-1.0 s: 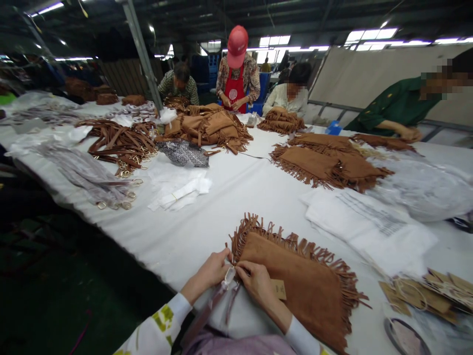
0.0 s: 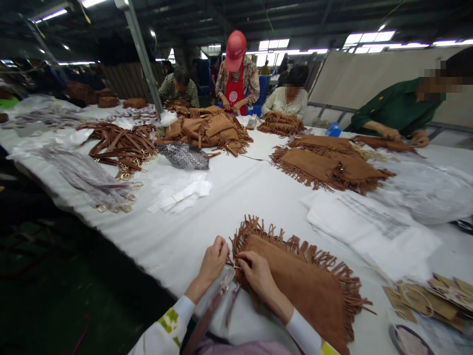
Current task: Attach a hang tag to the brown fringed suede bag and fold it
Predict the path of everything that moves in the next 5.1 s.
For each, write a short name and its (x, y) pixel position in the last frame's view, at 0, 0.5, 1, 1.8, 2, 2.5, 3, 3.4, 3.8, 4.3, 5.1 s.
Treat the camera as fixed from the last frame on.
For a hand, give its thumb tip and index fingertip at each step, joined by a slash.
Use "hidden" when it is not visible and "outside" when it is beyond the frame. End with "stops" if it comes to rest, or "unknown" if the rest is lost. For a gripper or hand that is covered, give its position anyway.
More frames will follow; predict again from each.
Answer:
brown fringed suede bag: (299, 286) (301, 283) (302, 284) (301, 283) (301, 283) (301, 283) (301, 283) (301, 283) (291, 283) (291, 287) (290, 291)
kraft paper hang tag: hidden hidden hidden (243, 272) (242, 260) (233, 255) (225, 251) (219, 248) (211, 248) stops
left hand: (226, 243)/(227, 248) (232, 245)/(230, 245) (233, 254)/(232, 259) (230, 255)/(229, 249) (235, 256)/(237, 250) (237, 260)/(243, 260) (239, 258)/(244, 259) (219, 244)/(217, 249) (201, 250)/(198, 251) (241, 279)/(233, 283) (245, 266)/(244, 265)
right hand: (240, 259)/(235, 260) (236, 253)/(236, 261) (238, 251)/(237, 259) (248, 276)/(240, 269) (247, 256)/(243, 251) (240, 252)/(238, 256) (245, 249)/(243, 257) (249, 248)/(248, 255) (275, 276)/(273, 270) outside (342, 346)/outside

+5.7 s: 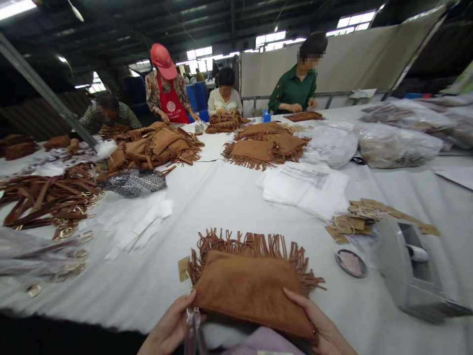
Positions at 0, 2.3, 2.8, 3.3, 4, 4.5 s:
brown fringed suede bag: (251, 288) (270, 266) (264, 262) (270, 266) (267, 262) (265, 262)
kraft paper hang tag: (184, 268) (208, 251) hidden hidden (243, 256) (243, 256)
left hand: (200, 287)/(204, 285) (230, 257)/(226, 232) (255, 258)/(241, 239) (254, 267)/(253, 250) (253, 275)/(255, 268) (201, 318)/(220, 296)

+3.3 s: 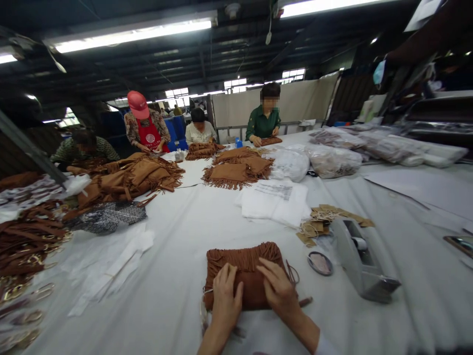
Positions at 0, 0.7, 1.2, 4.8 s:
left hand: (237, 283)/(235, 266) (235, 289)/(237, 283) outside/(206, 324) unknown
right hand: (267, 274)/(257, 264) (288, 264)/(290, 263) (278, 265)/(276, 265) unknown

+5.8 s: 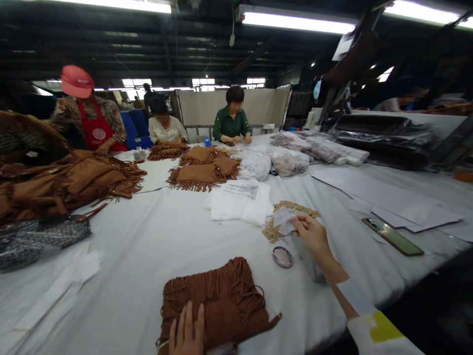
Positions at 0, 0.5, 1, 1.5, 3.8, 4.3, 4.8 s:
brown fringed suede bag: (214, 308) (218, 297) (218, 297) (218, 297) (218, 297) hidden hidden
kraft paper hang tag: hidden (189, 331) (154, 341) (161, 311) hidden hidden hidden
small translucent plastic sleeve: (284, 221) (228, 269) (207, 292) (192, 307) (196, 294) hidden hidden
left hand: (205, 337)/(203, 303) (177, 341)/(178, 319) (157, 340)/(163, 327) (164, 318)/(171, 305) unknown
right hand: (292, 216)/(290, 218) (232, 284)/(227, 285) (202, 318)/(196, 323) (190, 335)/(180, 343) (281, 251)/(277, 252) (238, 208)/(240, 206) (241, 200)/(243, 207)

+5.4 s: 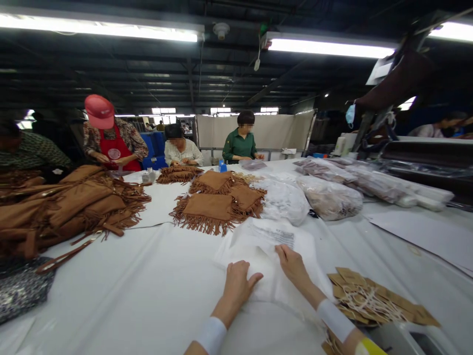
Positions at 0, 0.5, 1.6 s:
white printed packaging bag: (272, 261) (268, 260) (271, 274)
left hand: (262, 274)/(253, 264) (259, 253)/(261, 263) (226, 241)/(211, 211)
right hand: (277, 246)/(278, 254) (273, 248)/(271, 255) (257, 258)/(266, 255)

